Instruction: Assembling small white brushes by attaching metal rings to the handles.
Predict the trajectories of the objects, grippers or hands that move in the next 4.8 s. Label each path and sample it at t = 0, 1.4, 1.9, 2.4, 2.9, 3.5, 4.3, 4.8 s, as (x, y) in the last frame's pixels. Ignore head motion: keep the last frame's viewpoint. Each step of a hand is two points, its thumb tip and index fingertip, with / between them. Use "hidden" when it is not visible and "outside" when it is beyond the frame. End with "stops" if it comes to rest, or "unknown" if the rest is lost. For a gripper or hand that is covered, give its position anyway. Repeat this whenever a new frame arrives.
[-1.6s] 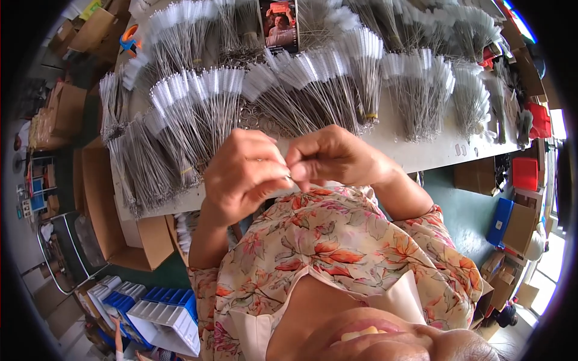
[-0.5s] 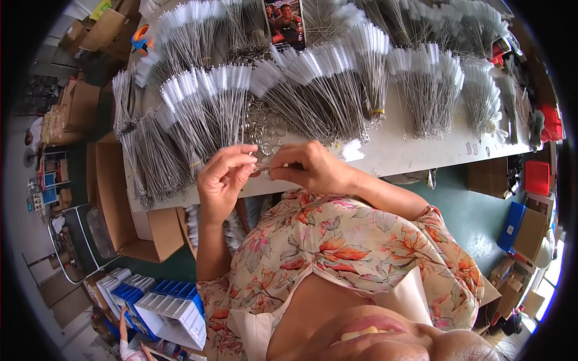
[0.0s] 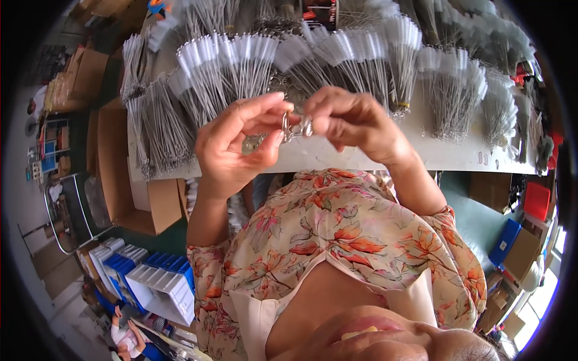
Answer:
white wire brushes on a metal ring: (291, 132) (273, 120) (234, 148) (165, 209) (217, 232) (236, 239) (225, 234) hidden
bunch of white wire brushes: (312, 128) (277, 118) (236, 147) (165, 209) (217, 232) (236, 239) (225, 234) hidden
left hand: (277, 129)/(277, 96) (236, 97)/(248, 94) (197, 119)/(221, 105) (147, 210)/(158, 205) (229, 183)/(228, 181) (236, 233)/(239, 232) (228, 227)/(231, 226) (221, 209)/(220, 210)
right hand: (315, 124)/(308, 127) (275, 106)/(268, 103) (246, 134)/(242, 123) (259, 184)/(257, 182) (271, 192)/(272, 189) (269, 189)/(270, 189) (269, 192)/(271, 193) (263, 198)/(265, 197)

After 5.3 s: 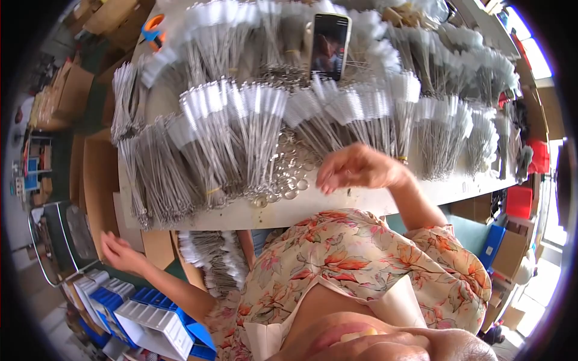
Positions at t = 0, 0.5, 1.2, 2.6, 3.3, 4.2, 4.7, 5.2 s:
bunch of white wire brushes: hidden hidden (265, 4) (202, 22) (336, 77) (333, 159) (415, 184) (342, 174)
metal split ring: hidden hidden hidden hidden hidden hidden (288, 139) (308, 153)
left hand: (111, 240)/(108, 233) (188, 54)/(182, 61) (242, 14)/(233, 24) (168, 60)/(180, 59) (328, 107)/(332, 86) (340, 177)/(336, 147) (311, 170)/(311, 164) (305, 156)/(316, 155)
right hand: (330, 185)/(318, 184) (383, 38)/(379, 38) outside (433, 66)/(437, 64) (353, 92)/(336, 78) (337, 164)/(331, 163) (374, 183)/(374, 181) (337, 178)/(334, 175)

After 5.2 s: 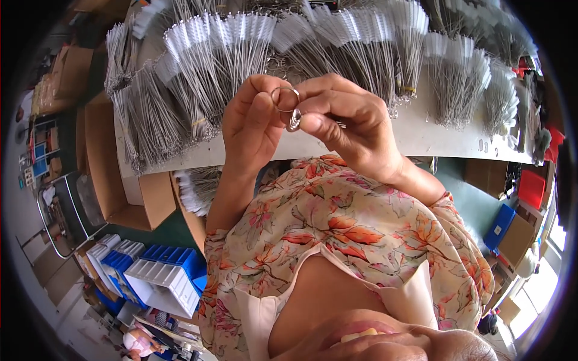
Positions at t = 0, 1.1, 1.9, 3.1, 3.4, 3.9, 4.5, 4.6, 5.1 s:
bunch of white wire brushes: (325, 122) (277, 106) (328, 140) stops
metal split ring: (285, 98) (271, 92) (267, 149) (267, 149) (267, 149) (267, 149) (267, 149) (267, 149) hidden
bunch of white wire brushes: hidden hidden hidden (127, 126) (104, 124) (119, 103) (150, 97) (214, 75) (301, 131)
left hand: (258, 96)/(277, 96) (255, 98)/(255, 72) (232, 57)/(225, 63) (133, 141)/(132, 144) (112, 134)/(109, 125) (125, 111)/(133, 102) (156, 100)/(168, 90) (227, 76)/(237, 62) (313, 81)/(305, 68)
right hand: (303, 124)/(300, 119) (272, 96)/(272, 99) (319, 46)/(325, 44) (397, 32)/(393, 25) (436, 66)/(438, 66) (500, 81)/(498, 77) (524, 62)/(513, 61) (496, 36)/(470, 23) (317, 38)/(290, 51)

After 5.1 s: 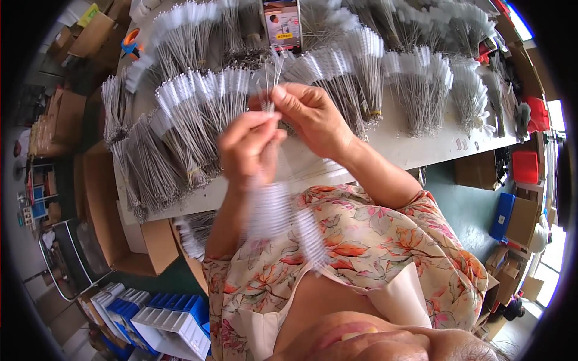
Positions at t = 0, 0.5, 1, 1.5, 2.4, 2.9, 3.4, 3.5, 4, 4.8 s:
bunch of white wire brushes: (316, 171) (316, 171) (316, 171) (311, 174) (269, 154) (265, 153) (254, 144) (256, 142) (260, 147) (230, 204)
metal split ring: hidden hidden hidden (254, 185) (254, 139) (247, 124) (245, 127) (249, 127) (242, 140) hidden
bunch of white wire brushes: (275, 171) (299, 149) (393, 147) (312, 170) (266, 144) (262, 143) (258, 138) (257, 134) (253, 150) (226, 209)
left hand: (280, 127)/(270, 118) (298, 198)/(268, 91) (280, 177)/(269, 163) (249, 182)/(249, 184) (245, 147)/(239, 124) (228, 128)/(235, 100) (229, 116)/(238, 116) (246, 121)/(244, 117) (229, 130)/(235, 120) (223, 229)/(222, 226)
right hand: (277, 89)/(258, 104) (269, 154)/(262, 152) (356, 154)/(356, 151) (276, 187)/(277, 182) (263, 133)/(259, 136) (263, 134)/(259, 130) (274, 129)/(263, 126) (275, 124)/(264, 120) (267, 144)/(254, 136) (263, 173)/(258, 172)

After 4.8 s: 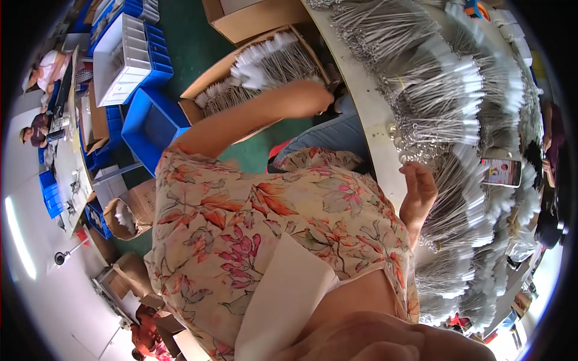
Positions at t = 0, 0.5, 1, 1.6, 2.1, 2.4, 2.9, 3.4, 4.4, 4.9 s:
bunch of white wire brushes: (338, 108) (300, 90) hidden hidden hidden hidden hidden hidden hidden hidden
bunch of white wire brushes: (338, 108) (300, 90) hidden hidden hidden hidden hidden hidden hidden hidden
bunch of white wire brushes: hidden hidden hidden hidden (499, 101) (504, 103) (514, 96) (529, 79) (443, 206) (423, 292)
left hand: (321, 109)/(321, 106) (291, 108)/(290, 105) (456, 45)/(453, 50) (446, 4)/(442, 5) (493, 108)/(487, 98) (499, 104)/(495, 100) (505, 95)/(501, 93) (522, 82)/(518, 83) (461, 224)/(471, 224) (394, 218)/(402, 218)
right hand: (409, 169)/(409, 163) (405, 168)/(405, 161) (445, 190)/(448, 183) (511, 195)/(510, 194) (536, 230)/(534, 226) (502, 245)/(500, 246) (491, 229)/(491, 231) (496, 262)/(494, 261) (476, 242)/(480, 227) (410, 268)/(408, 266)

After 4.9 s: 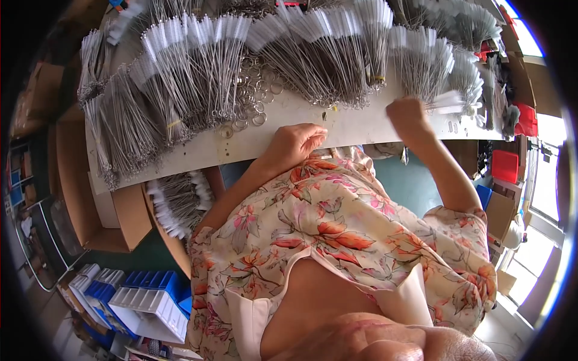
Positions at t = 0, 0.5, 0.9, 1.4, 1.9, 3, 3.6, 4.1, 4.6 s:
bunch of white wire brushes: (432, 106) (352, 146) (413, 134) (333, 101) (335, 109) (277, 99) (279, 110) (277, 106) (314, 128)
metal split ring: hidden hidden (267, 95) (269, 97) (274, 110) (264, 99) (262, 103) (266, 104) (256, 138)
left hand: (322, 138)/(324, 127) (325, 139)/(326, 125) (272, 104)/(267, 95) (261, 89)/(264, 90) (261, 100)/(269, 89) (257, 105)/(262, 80) (259, 111)/(257, 86) (257, 109)/(261, 86) (207, 57)/(196, 64)
right hand: (397, 116)/(394, 118) (331, 135)/(332, 146) (365, 132)/(366, 131) (312, 102)/(302, 106) (290, 137)/(279, 126) (279, 94)/(274, 98) (282, 108)/(277, 113) (280, 107)/(275, 105) (272, 137)/(267, 135)

